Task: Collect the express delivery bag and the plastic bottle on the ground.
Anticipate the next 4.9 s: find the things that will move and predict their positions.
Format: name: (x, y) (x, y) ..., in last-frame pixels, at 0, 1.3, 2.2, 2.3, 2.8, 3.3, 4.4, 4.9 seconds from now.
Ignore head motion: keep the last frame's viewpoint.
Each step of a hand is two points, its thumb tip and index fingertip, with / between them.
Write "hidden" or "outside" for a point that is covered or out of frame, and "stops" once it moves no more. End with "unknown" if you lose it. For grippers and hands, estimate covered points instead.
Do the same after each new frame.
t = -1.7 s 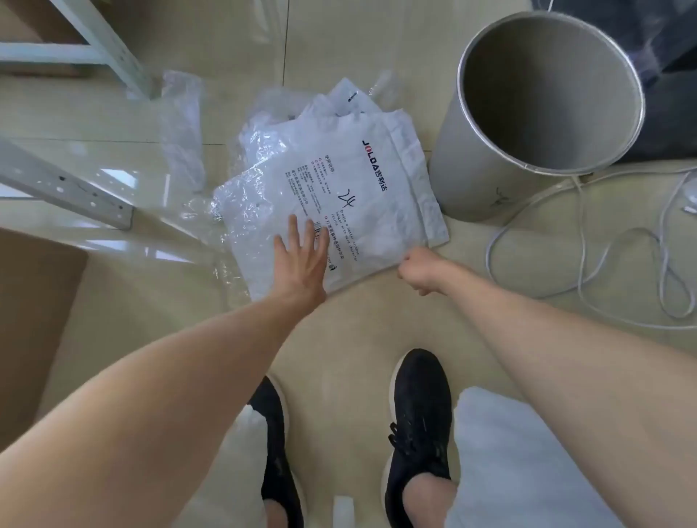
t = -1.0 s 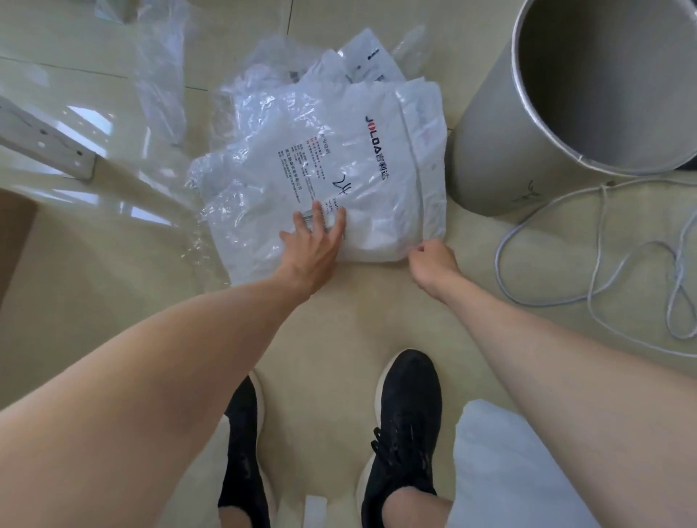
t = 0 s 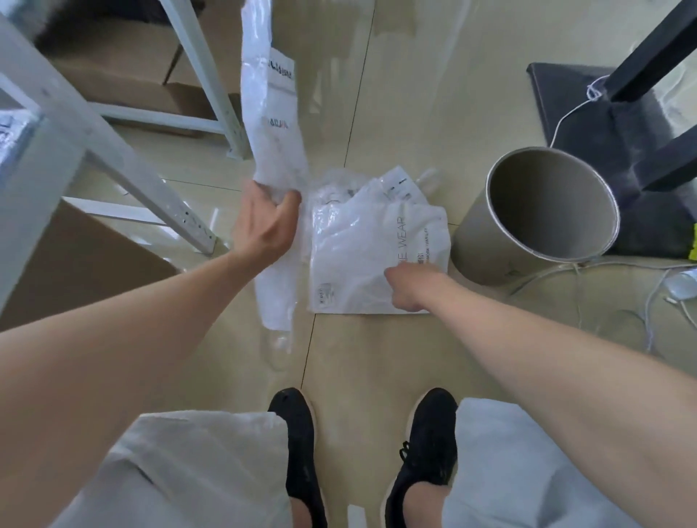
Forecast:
white JOLDA plastic bag: (272, 163) (277, 212) (262, 274) (267, 272) (264, 285) (266, 282) (264, 272) (267, 283)
frosted white garment bag: (376, 259) (359, 229) (269, 273) (277, 270) (267, 280) (270, 282) (267, 308) (254, 320)
small white plastic pouch: hidden hidden (353, 209) (353, 209) (353, 209) (355, 208) (254, 241) (245, 266)
smiley-face plastic bag: (332, 191) (332, 191) (332, 191) (332, 191) (332, 191) (332, 191) (332, 191) (343, 208)
left hand: (295, 188)/(272, 190) (282, 222)/(275, 214) (239, 253)/(239, 252) (249, 242)/(234, 249) (235, 264)/(221, 269) (244, 262)/(239, 260) (242, 261)/(246, 257) (227, 273)/(233, 268)
right hand: (406, 287)/(398, 283) (372, 201)/(379, 198) (304, 326)/(253, 322) (305, 326)/(251, 319) (334, 305)/(314, 304) (356, 205)/(369, 220) (285, 240)/(253, 273) (337, 256)/(342, 236)

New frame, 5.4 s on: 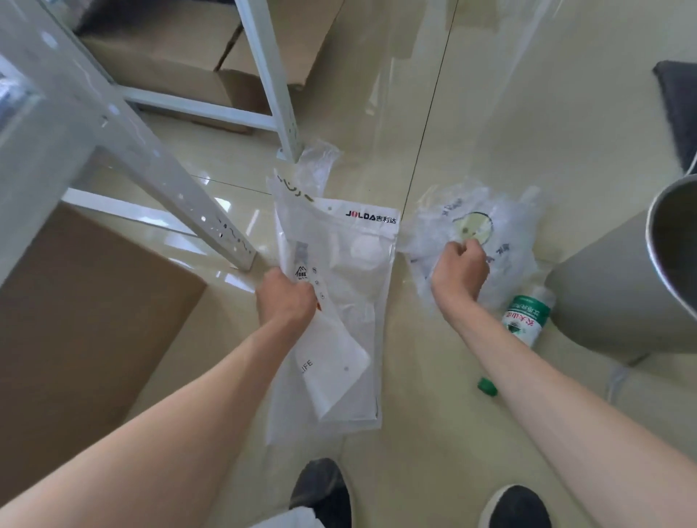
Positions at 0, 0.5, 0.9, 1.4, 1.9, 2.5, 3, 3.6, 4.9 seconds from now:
white JOLDA plastic bag: (340, 310) (346, 296) (374, 301) (365, 296) (359, 309) (372, 306) (365, 305) (341, 308) (353, 303)
frosted white garment bag: (332, 354) (368, 331) (378, 346) hidden hidden hidden hidden hidden hidden
smiley-face plastic bag: (474, 234) (453, 196) (333, 215) (333, 259) (334, 272) (352, 263) (342, 269) (332, 278) (307, 239)
clear bag with white label: (470, 265) (470, 265) (470, 265) (466, 285) (477, 285) (365, 304) (362, 308) (341, 314) hidden
small frosted plastic bag: (496, 221) (496, 221) (496, 221) (496, 221) (496, 221) (496, 221) (496, 221) (443, 248) (337, 266)
printed barcode plastic bag: hidden hidden (492, 254) (492, 254) (492, 254) (492, 254) (492, 254) (492, 254) (448, 294)
left hand: (296, 289)/(297, 279) (313, 271)/(311, 263) (379, 239)/(371, 255) (308, 276)/(315, 262) (301, 287)/(308, 275) (319, 234)/(361, 270) (309, 285)/(316, 275) (293, 287)/(305, 280) (303, 281)/(313, 269)
right hand: (458, 250)/(451, 257) (430, 229)/(423, 233) (396, 241)/(328, 282) (434, 307)/(454, 284) (460, 298)/(449, 303) (355, 297)/(322, 293) (448, 300)/(441, 285) (445, 281)/(441, 298) (428, 322)/(445, 296)

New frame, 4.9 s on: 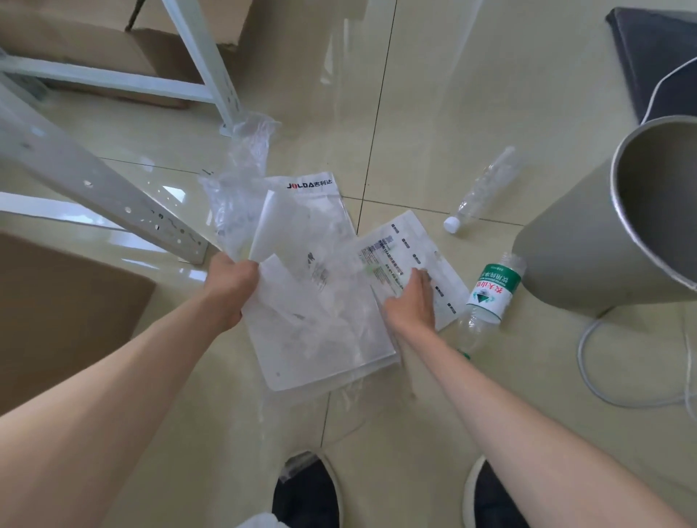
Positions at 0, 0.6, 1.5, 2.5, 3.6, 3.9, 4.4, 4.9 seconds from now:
white JOLDA plastic bag: (314, 288) (327, 286) (340, 310) (354, 268) (363, 262) (343, 269) (360, 285) (376, 287)
smiley-face plastic bag: (245, 223) (258, 208) hidden hidden hidden hidden hidden hidden
small frosted plastic bag: (292, 250) (303, 231) hidden hidden hidden hidden hidden hidden
printed barcode plastic bag: (412, 270) (339, 239) (294, 338) (336, 265) (351, 269) (343, 276) (354, 281) (364, 310)
clear plastic wrapper: (251, 144) (251, 144) (231, 183) (288, 222) (306, 208) (271, 224) (297, 236) hidden
clear bottle with white cap: (482, 189) (482, 189) (482, 189) (482, 189) (341, 209) (295, 238) (315, 255) (331, 272)
green-label water bottle: (489, 302) (489, 302) (489, 302) (489, 302) (489, 302) (489, 302) (483, 280) (362, 286)
left hand: (255, 270)/(265, 256) (281, 262)/(282, 257) (269, 340)/(269, 336) (315, 266)/(305, 265) (329, 228)/(321, 245) (324, 231)/(298, 261) (332, 258)/(307, 266) (373, 276)/(331, 284)
right hand: (396, 300)/(412, 271) (338, 267)/(331, 255) (214, 236)/(223, 195) (326, 306)/(297, 281) (332, 243)/(358, 219) (345, 268)/(326, 258) (453, 284)/(481, 285) (372, 275)/(369, 275)

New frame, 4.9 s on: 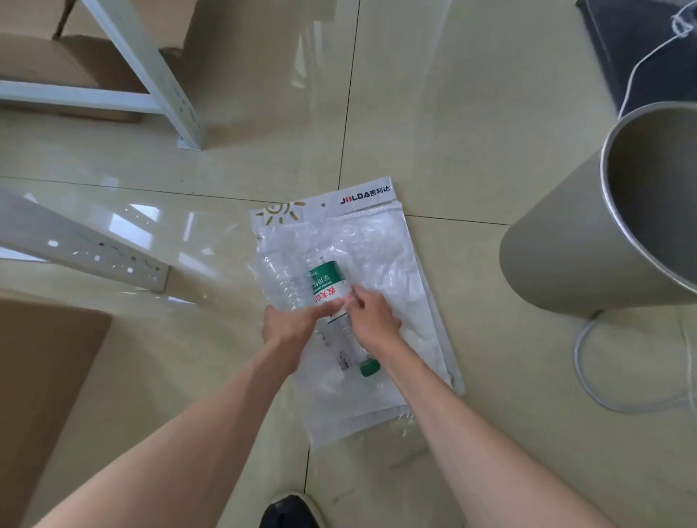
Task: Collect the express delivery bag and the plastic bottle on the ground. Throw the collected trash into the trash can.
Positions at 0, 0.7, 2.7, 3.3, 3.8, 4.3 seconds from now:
white JOLDA plastic bag: (354, 305) (359, 326) (666, 212) (623, 213) (647, 209) (677, 203)
clear bottle with white cap: (294, 299) (318, 304) (567, 223) (566, 206) (580, 198) (598, 189)
green-label water bottle: (339, 305) (360, 320) (631, 242) (610, 222) (631, 222) (656, 222)
left hand: (348, 295)/(305, 303) (369, 313)/(332, 326) (639, 289)/(553, 267) (602, 224)/(545, 208) unknown
right hand: (348, 291)/(347, 290) (358, 305)/(395, 301) (612, 302)/(593, 286) (648, 248)/(643, 235) unknown

